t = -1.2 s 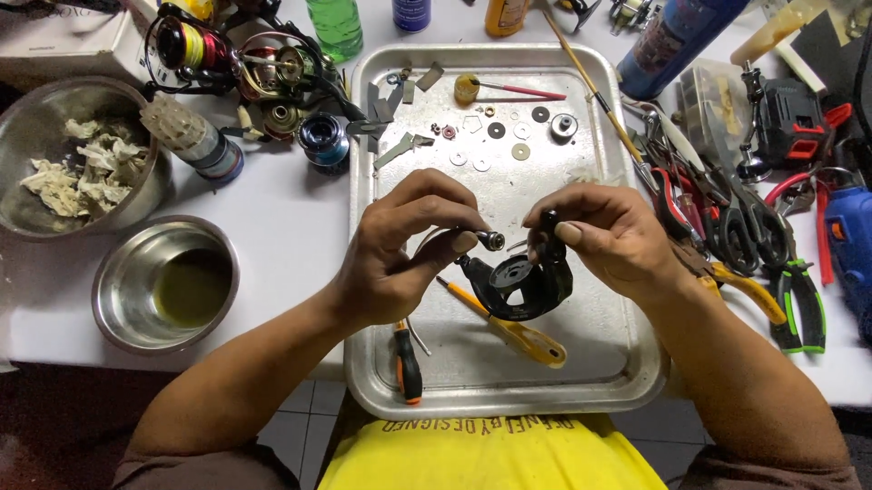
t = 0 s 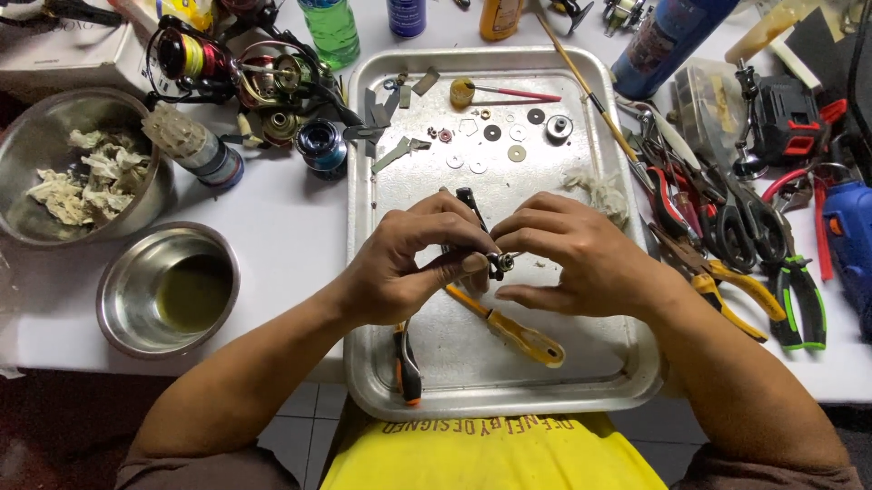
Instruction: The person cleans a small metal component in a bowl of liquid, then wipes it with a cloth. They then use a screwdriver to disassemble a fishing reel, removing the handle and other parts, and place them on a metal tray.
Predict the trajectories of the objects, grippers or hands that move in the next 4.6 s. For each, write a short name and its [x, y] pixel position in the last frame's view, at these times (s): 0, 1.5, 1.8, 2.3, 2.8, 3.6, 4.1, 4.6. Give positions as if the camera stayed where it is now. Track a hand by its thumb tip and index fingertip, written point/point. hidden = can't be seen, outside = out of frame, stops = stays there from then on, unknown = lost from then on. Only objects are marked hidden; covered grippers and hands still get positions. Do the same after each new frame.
left hand: [481, 259]/[498, 254] [494, 268]/[506, 261] [496, 262]/[505, 262] [494, 267]/[504, 266] [493, 266]/[503, 265] [496, 265]/[509, 265] [498, 272]/[509, 268] [494, 264]/[508, 261]
right hand: [490, 287]/[490, 257] [519, 257]/[516, 254] [514, 255]/[514, 254] [509, 264]/[509, 258] [510, 268]/[504, 254] [505, 282]/[508, 250] [504, 267]/[507, 264] [506, 259]/[511, 253]

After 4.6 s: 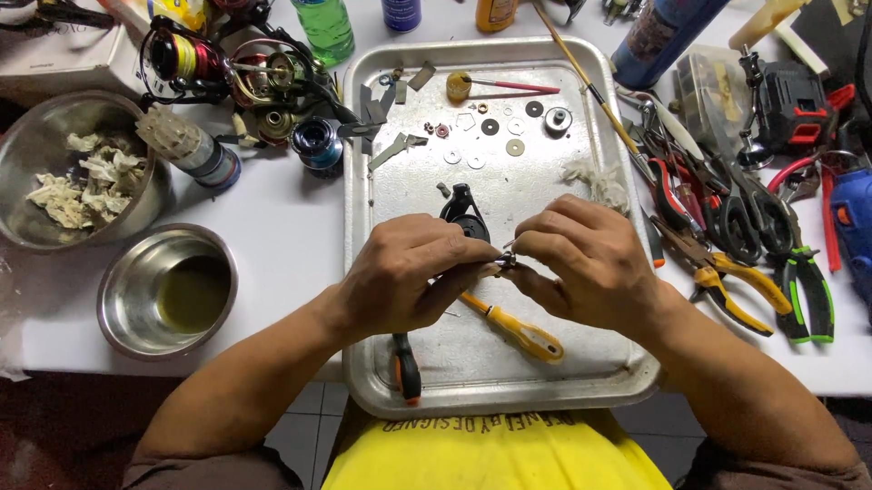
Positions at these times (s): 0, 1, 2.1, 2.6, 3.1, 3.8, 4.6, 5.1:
small metal line roller ring: hidden [516, 257] [527, 261] [540, 254] [538, 257] [527, 219] [518, 220] [518, 220]
left hand: [489, 262]/[503, 258] [487, 254]/[502, 251] [481, 260]/[499, 268] [484, 265]/[506, 268] [471, 256]/[496, 261] [477, 259]/[499, 262] [485, 257]/[498, 250] [485, 257]/[500, 253]
right hand: [502, 256]/[507, 250] [515, 260]/[510, 250] [538, 270]/[519, 251] [558, 257]/[530, 257] [550, 252]/[517, 260] [527, 227]/[520, 217] [523, 257]/[515, 245] [517, 250]/[513, 249]

